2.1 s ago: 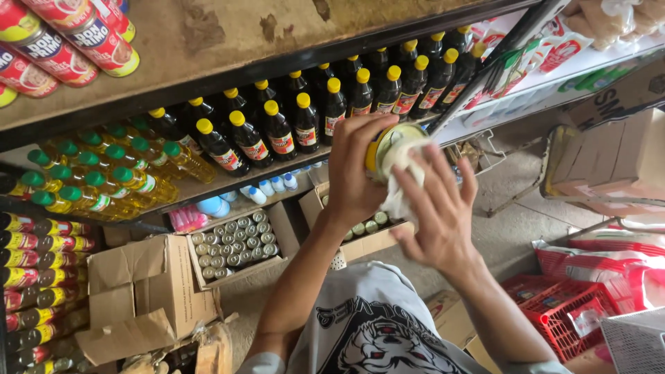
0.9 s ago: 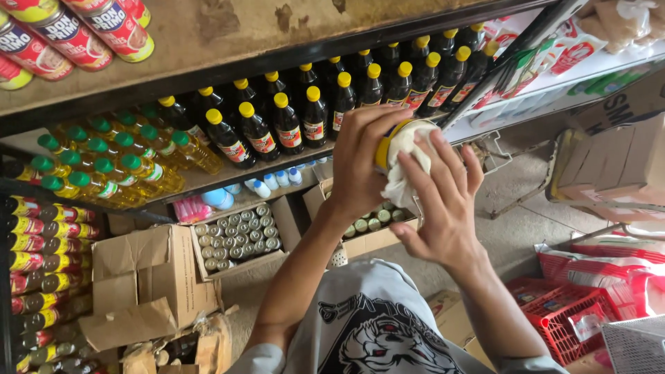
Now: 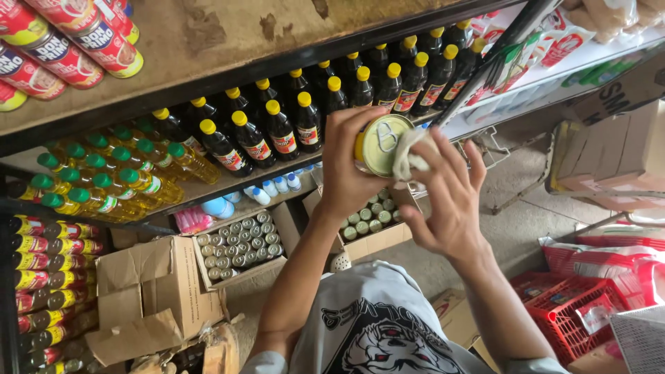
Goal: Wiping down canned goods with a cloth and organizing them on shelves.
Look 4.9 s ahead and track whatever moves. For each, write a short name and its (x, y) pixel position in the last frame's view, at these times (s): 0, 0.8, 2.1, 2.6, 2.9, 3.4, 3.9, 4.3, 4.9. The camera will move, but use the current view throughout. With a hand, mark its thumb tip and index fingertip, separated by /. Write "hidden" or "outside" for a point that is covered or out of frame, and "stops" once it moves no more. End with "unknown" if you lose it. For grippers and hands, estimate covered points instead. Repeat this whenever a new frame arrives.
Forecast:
white cloth: (409, 154) (378, 168) (383, 126) (387, 124) (383, 122) (396, 64) (384, 44) (386, 33) (407, 111)
yellow-labelled can: (384, 145) (379, 134) (349, 126) (356, 117) (347, 111) (339, 28) outside outside (365, 10)
left hand: (413, 164)/(382, 111) (349, 124)/(412, 127) (326, 112)/(378, 124) (349, 94)/(392, 106) (330, 87)/(366, 93) (361, 35)/(318, 10) (379, 4)/outside outside (411, 132)/(410, 107)
right hand: (396, 216)/(406, 174) (361, 233)/(372, 178) (369, 192)/(381, 130) (359, 195)/(372, 123) (376, 189)/(378, 125) (389, 101)/(396, 59) (375, 82)/(383, 34) (370, 81)/(387, 26) (414, 116)/(407, 96)

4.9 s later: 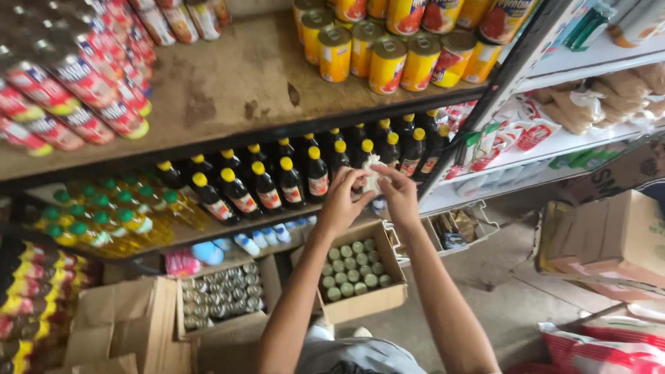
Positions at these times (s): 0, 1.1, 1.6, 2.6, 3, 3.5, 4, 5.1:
white cloth: (371, 175) (400, 235) (394, 280) (394, 240) (357, 235) (387, 204) (413, 196) (418, 207)
yellow-labelled can: hidden hidden hidden (370, 248) (359, 222) (372, 204) (395, 219) (392, 205)
left hand: (374, 192)/(371, 171) (376, 256)/(377, 249) (363, 286)/(364, 276) (373, 248)/(364, 235) (353, 212)/(355, 206) (379, 197)/(373, 181) (403, 211)/(401, 188) (395, 202)/(379, 185)
right hand: (379, 179)/(372, 162) (398, 241)/(403, 236) (391, 284)/(395, 283) (400, 246)/(399, 236) (343, 267)/(353, 241) (363, 258)/(379, 209) (397, 255)/(412, 203) (396, 272)/(416, 221)

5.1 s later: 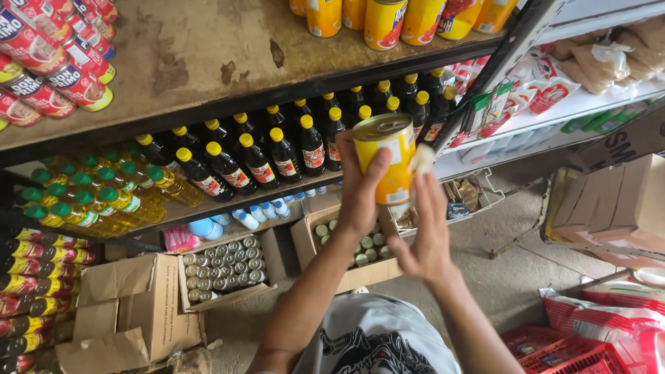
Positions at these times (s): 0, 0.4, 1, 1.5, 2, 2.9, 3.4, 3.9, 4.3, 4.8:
white cloth: (422, 161) (405, 171) (447, 131) (441, 127) (421, 144) (399, 168) (403, 182) (415, 172) (417, 177) (424, 176)
yellow-labelled can: (387, 159) (385, 156) (412, 171) (413, 168) (389, 161) (372, 159) (380, 172) (388, 169) (390, 177) (391, 167)
left hand: (391, 155)/(371, 133) (368, 141)/(382, 127) (431, 173)/(419, 140) (406, 156)/(417, 135) (407, 160)/(397, 126) (376, 165)/(358, 135) (376, 166)/(370, 149) (387, 166)/(372, 148) (408, 171)/(383, 152) (405, 169)/(373, 137)
right hand: (389, 247)/(418, 180) (380, 250)/(401, 187) (413, 222)/(442, 145) (414, 215)/(443, 138) (386, 235)/(416, 160) (367, 254)/(396, 187) (380, 256)/(398, 198) (388, 248)/(412, 190) (386, 256)/(408, 195) (387, 254)/(420, 192)

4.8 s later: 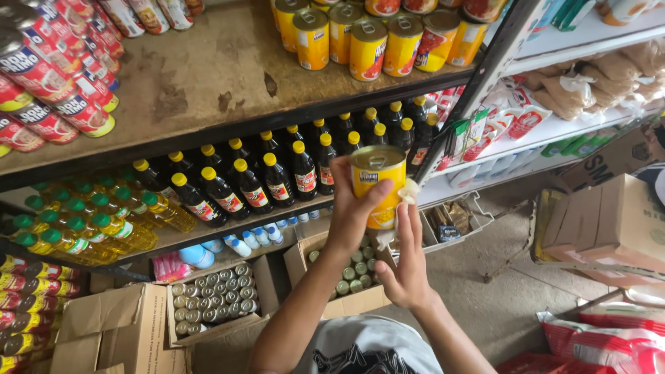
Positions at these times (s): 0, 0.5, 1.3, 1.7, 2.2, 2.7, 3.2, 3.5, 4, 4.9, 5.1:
white cloth: (407, 194) (396, 194) (393, 186) (407, 182) (399, 181) (385, 198) (389, 190) (405, 188) (422, 178) (371, 192) (364, 199)
yellow-labelled can: (378, 186) (373, 187) (368, 190) (382, 197) (372, 189) (371, 186) (379, 193) (376, 192) (402, 198) (375, 203) (380, 197)
left hand: (390, 186)/(361, 161) (379, 185)/(363, 173) (369, 177)/(364, 160) (400, 194)/(388, 164) (389, 183)/(375, 158) (360, 175)/(366, 158) (369, 175)/(363, 167) (383, 183)/(378, 159) (416, 224)/(405, 160) (388, 200)/(375, 171) (392, 201)/(375, 171)
right hand: (377, 267)/(405, 209) (375, 264)/(389, 213) (372, 262)/(389, 202) (375, 261)/(399, 200) (377, 255)/(395, 199) (365, 266)/(377, 216) (377, 254)/(381, 203) (393, 254)/(405, 204) (434, 209)/(421, 188) (387, 230)/(373, 202) (378, 243)/(359, 211)

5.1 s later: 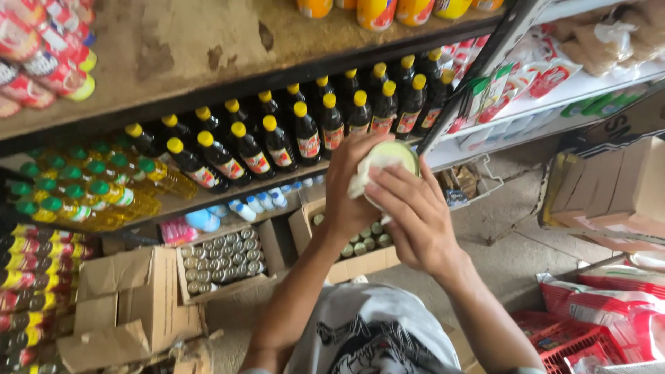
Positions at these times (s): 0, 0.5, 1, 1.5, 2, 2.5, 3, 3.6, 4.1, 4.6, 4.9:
white cloth: (372, 172) (361, 160) (335, 189) (300, 195) (309, 193) (306, 199) (278, 186) (355, 156) (415, 155) (410, 171) (392, 176)
yellow-labelled can: (391, 168) (371, 174) (334, 168) (326, 179) (306, 189) (299, 183) (320, 173) (330, 79) (331, 17) (348, 13) (348, 13)
left hand: (404, 172)/(386, 138) (392, 178)/(370, 143) (348, 170)/(323, 133) (334, 190)/(314, 150) (321, 203)/(293, 155) (310, 196)/(283, 152) (322, 178)/(307, 142) (357, 95)/(315, 59) (355, 32)/(309, 11) (345, 51)/(344, 38) (359, 76)/(354, 49)
right hand: (388, 223)/(366, 185) (370, 221)/(360, 169) (336, 224)/(324, 200) (311, 223)/(303, 199) (316, 210)/(312, 185) (311, 210)/(310, 193) (286, 222)/(278, 182) (367, 168)/(353, 150) (425, 165)/(417, 148) (421, 169)/(408, 157) (402, 172)/(392, 161)

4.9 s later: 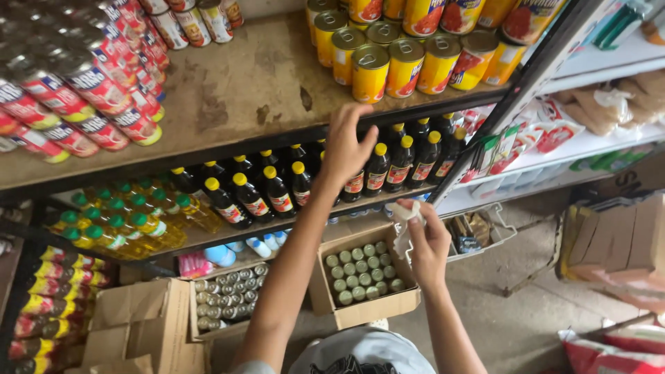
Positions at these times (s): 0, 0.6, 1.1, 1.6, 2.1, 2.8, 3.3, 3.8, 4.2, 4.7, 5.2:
white cloth: (403, 218) (365, 229) (394, 233) (392, 270) (391, 282) (392, 247) (368, 233) (417, 187) (431, 190) (417, 190) (441, 175)
yellow-labelled can: hidden hidden hidden hidden hidden (375, 252) (356, 231) (404, 185) (416, 181) (412, 171) (417, 189)
left hand: (376, 130)/(372, 109) (371, 240)/(369, 232) (364, 242)/(364, 227) (351, 280)/(362, 279) (365, 288)/(363, 275) (376, 252)/(373, 231) (352, 225)/(352, 211) (399, 173)/(409, 160) (403, 168)/(419, 161) (397, 161)/(410, 156) (413, 181)/(416, 166)
right hand: (412, 215)/(403, 205) (372, 239)/(375, 215) (393, 235)/(393, 227) (392, 274)/(392, 268) (389, 286)/(390, 280) (387, 266)/(396, 245) (354, 272)/(366, 237) (392, 241)/(405, 193) (397, 248)/(419, 197) (390, 247)/(401, 201) (410, 234)/(422, 182)

